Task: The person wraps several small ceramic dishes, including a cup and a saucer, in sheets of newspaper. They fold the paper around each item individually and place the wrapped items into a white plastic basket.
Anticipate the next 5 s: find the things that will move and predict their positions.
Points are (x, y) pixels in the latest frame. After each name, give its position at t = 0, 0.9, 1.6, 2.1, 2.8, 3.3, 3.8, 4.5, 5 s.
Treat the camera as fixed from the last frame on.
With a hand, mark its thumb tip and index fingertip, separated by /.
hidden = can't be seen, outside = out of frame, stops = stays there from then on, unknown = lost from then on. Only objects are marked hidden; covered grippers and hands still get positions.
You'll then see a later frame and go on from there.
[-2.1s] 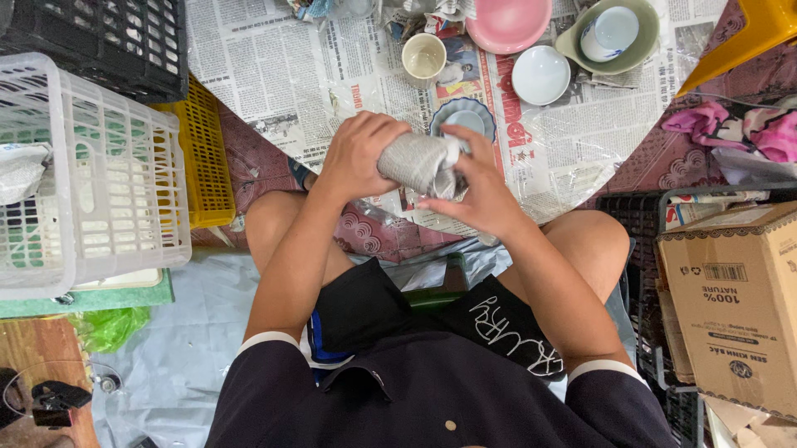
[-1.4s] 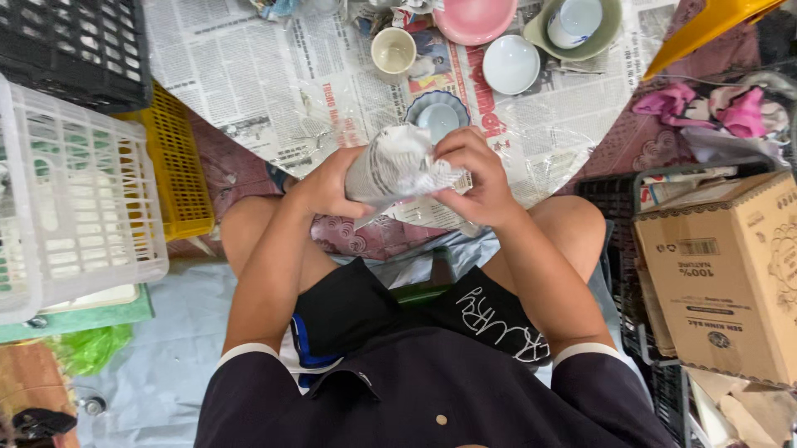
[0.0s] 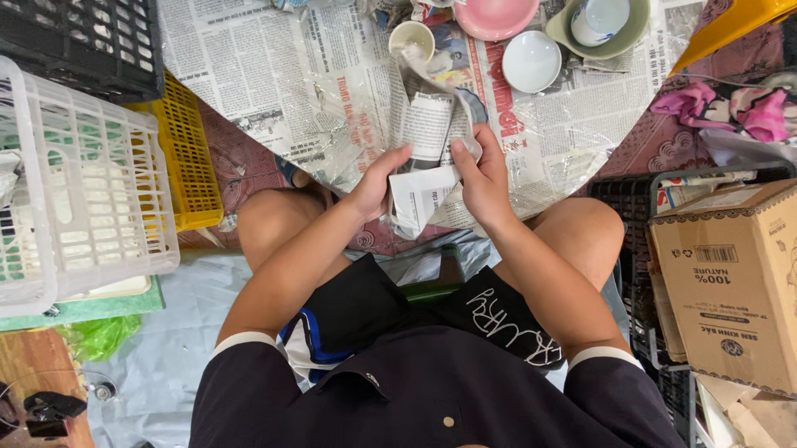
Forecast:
newspaper sheet: (427, 143) (433, 124) (424, 128) (455, 118) (466, 107) (465, 106) (514, 48) (397, 19) (383, 35)
clear drinking glass: hidden hidden hidden (351, 132) (317, 131) (305, 111) (285, 89) hidden hidden
left hand: (408, 146)/(436, 152) (388, 132)/(398, 124) (345, 115)/(366, 115) (339, 118)/(368, 116) (306, 112)/(335, 101) (312, 112)/(293, 80) (329, 106)/(276, 72) (338, 65)/(334, 54) (330, 62)/(319, 50)
right hand: (455, 142)/(454, 141) (488, 135)/(485, 130) (502, 127)/(502, 104) (562, 100)/(559, 70) (603, 91)/(598, 64) (612, 105)/(615, 77) (660, 99)/(655, 62) (582, 90)/(602, 62) (549, 114)/(573, 87)

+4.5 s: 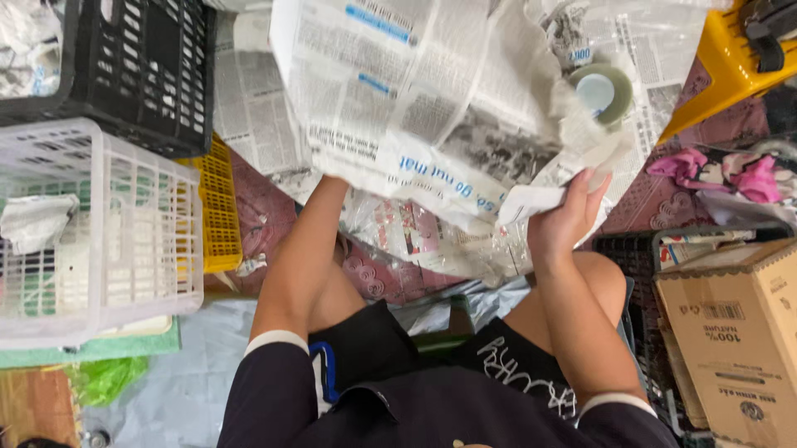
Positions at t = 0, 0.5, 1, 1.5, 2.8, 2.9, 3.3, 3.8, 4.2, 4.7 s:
newspaper sheet: (430, 106) (416, 117) (383, 138) (291, 258) (344, 348) (352, 343) (357, 330) (371, 332) (356, 305) (339, 300)
left hand: (367, 135)/(364, 125) (361, 132)/(350, 121) (268, 181)/(289, 159) (272, 285)/(258, 269) (361, 349)/(363, 343) (375, 351)/(376, 339) (362, 354)/(365, 336) (373, 350)/(376, 327) (316, 325)/(316, 314) (296, 318)/(290, 308)
right hand: (590, 173)/(605, 151) (561, 191)/(580, 169) (526, 200)/(544, 179) (400, 289)/(414, 235) (404, 348)/(382, 326) (392, 353)/(372, 331) (398, 320)/(392, 316) (408, 303)/(384, 309) (429, 278)/(429, 269) (407, 273)/(411, 265)

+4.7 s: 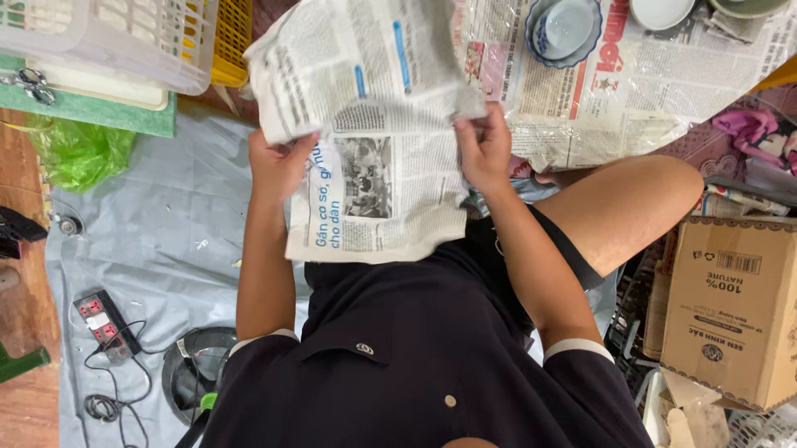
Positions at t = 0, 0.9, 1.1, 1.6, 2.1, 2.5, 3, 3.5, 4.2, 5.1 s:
newspaper sheet: (371, 131) (371, 157) (377, 163) (367, 150) (376, 183) (379, 193) (374, 185) (365, 184) (381, 186) (385, 196)
left hand: (315, 137)/(310, 123) (323, 155)/(309, 124) (324, 154)/(309, 124) (405, 254)/(393, 213) (389, 274)/(384, 269) (354, 227)/(388, 200) (379, 246)/(407, 206) (376, 236)/(409, 208) (324, 252)/(336, 252) (381, 150)/(365, 108)
right hand: (459, 122)/(467, 114) (446, 135)/(456, 134) (447, 131)/(457, 134) (449, 125)/(457, 131) (454, 138)/(460, 143) (451, 137)/(451, 138) (454, 144)/(454, 134) (441, 153)/(425, 149) (451, 157)/(460, 160) (433, 213)/(452, 165)

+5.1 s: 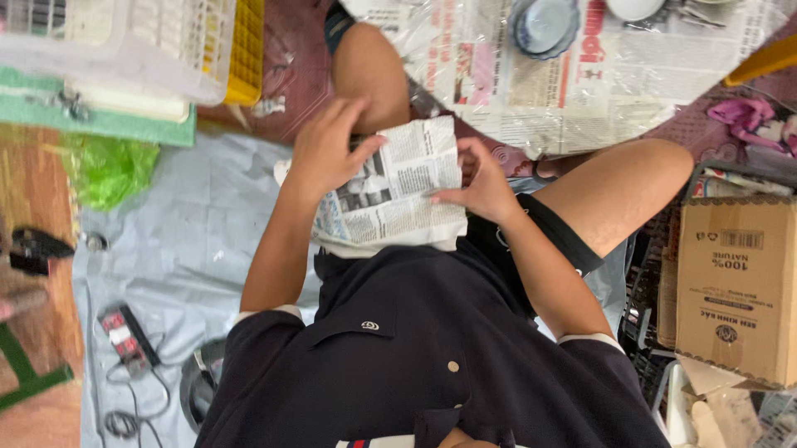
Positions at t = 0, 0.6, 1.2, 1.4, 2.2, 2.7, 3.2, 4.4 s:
newspaper sheet: (389, 184) (511, 115) (517, 79) (505, 80) (552, 58) (491, 74) (491, 69) (543, 74)
left hand: (382, 140)/(366, 104) (530, 79)/(524, 54) (524, 35)/(530, 21) (527, 37)/(531, 26) (482, 3)/outside (513, 60)/(509, 47) (476, 36)/(472, 36) (473, 31)/(461, 31)
right hand: (434, 201)/(449, 155) (537, 87)/(557, 48) (565, 54)/(566, 38) (546, 53)/(550, 42) (681, 19)/(669, 19) (555, 54)/(552, 44) (528, 109)/(533, 74) (662, 19)/(654, 32)

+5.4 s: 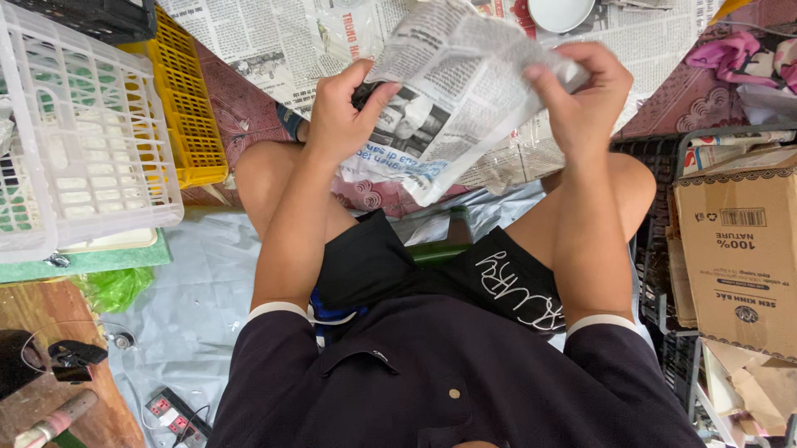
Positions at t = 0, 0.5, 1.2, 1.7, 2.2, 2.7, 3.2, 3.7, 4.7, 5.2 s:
newspaper sheet: (448, 100) (436, 94) (434, 88) (448, 101) (441, 138) (454, 125) (454, 137) (434, 163) (457, 155) (438, 149)
left hand: (395, 86)/(380, 77) (377, 66)/(374, 54) (378, 75)/(377, 62) (377, 94)/(379, 84) (377, 116)/(381, 114) (357, 119)/(383, 123) (367, 152)/(402, 116) (439, 128)/(431, 118) (447, 149)/(441, 135) (424, 123)/(416, 113)
right hand: (529, 70)/(546, 53) (488, 86)/(497, 71) (492, 94)/(491, 83) (504, 88)/(508, 77) (511, 92)/(507, 83) (550, 72)/(513, 85) (497, 103)/(518, 57) (463, 110)/(458, 104) (485, 94)/(482, 96) (473, 112)/(485, 110)

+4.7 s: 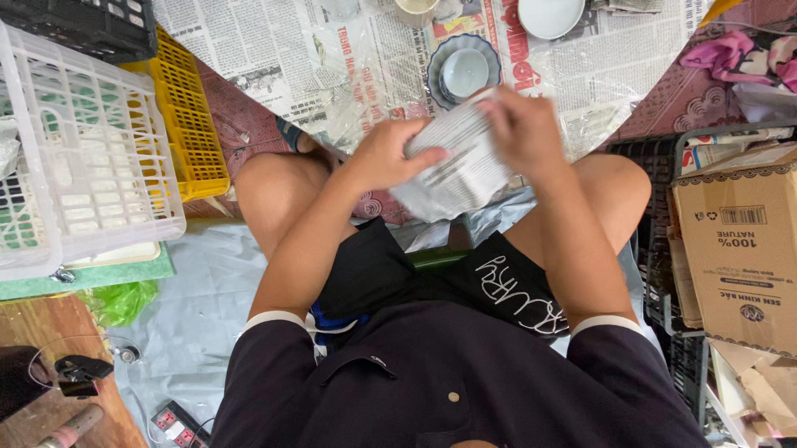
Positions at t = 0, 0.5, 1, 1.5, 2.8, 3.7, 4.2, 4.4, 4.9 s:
newspaper sheet: (455, 162) (436, 156) (443, 105) (447, 129) (439, 137) (442, 129) (432, 146) (433, 141) (450, 115)
left hand: (445, 156)/(439, 142) (422, 132)/(414, 122) (397, 93)/(380, 112) (428, 123)/(426, 108) (390, 115)/(402, 101) (395, 139)/(404, 99) (430, 136)/(428, 118) (424, 128)/(419, 114) (415, 118)/(411, 90)
right hand: (480, 102)/(478, 104) (470, 120)/(482, 118) (458, 115)/(468, 72) (482, 92)/(469, 93) (478, 106)/(478, 93) (472, 111)/(499, 77) (450, 114)/(453, 115) (459, 103)/(461, 106) (498, 78)/(489, 89)

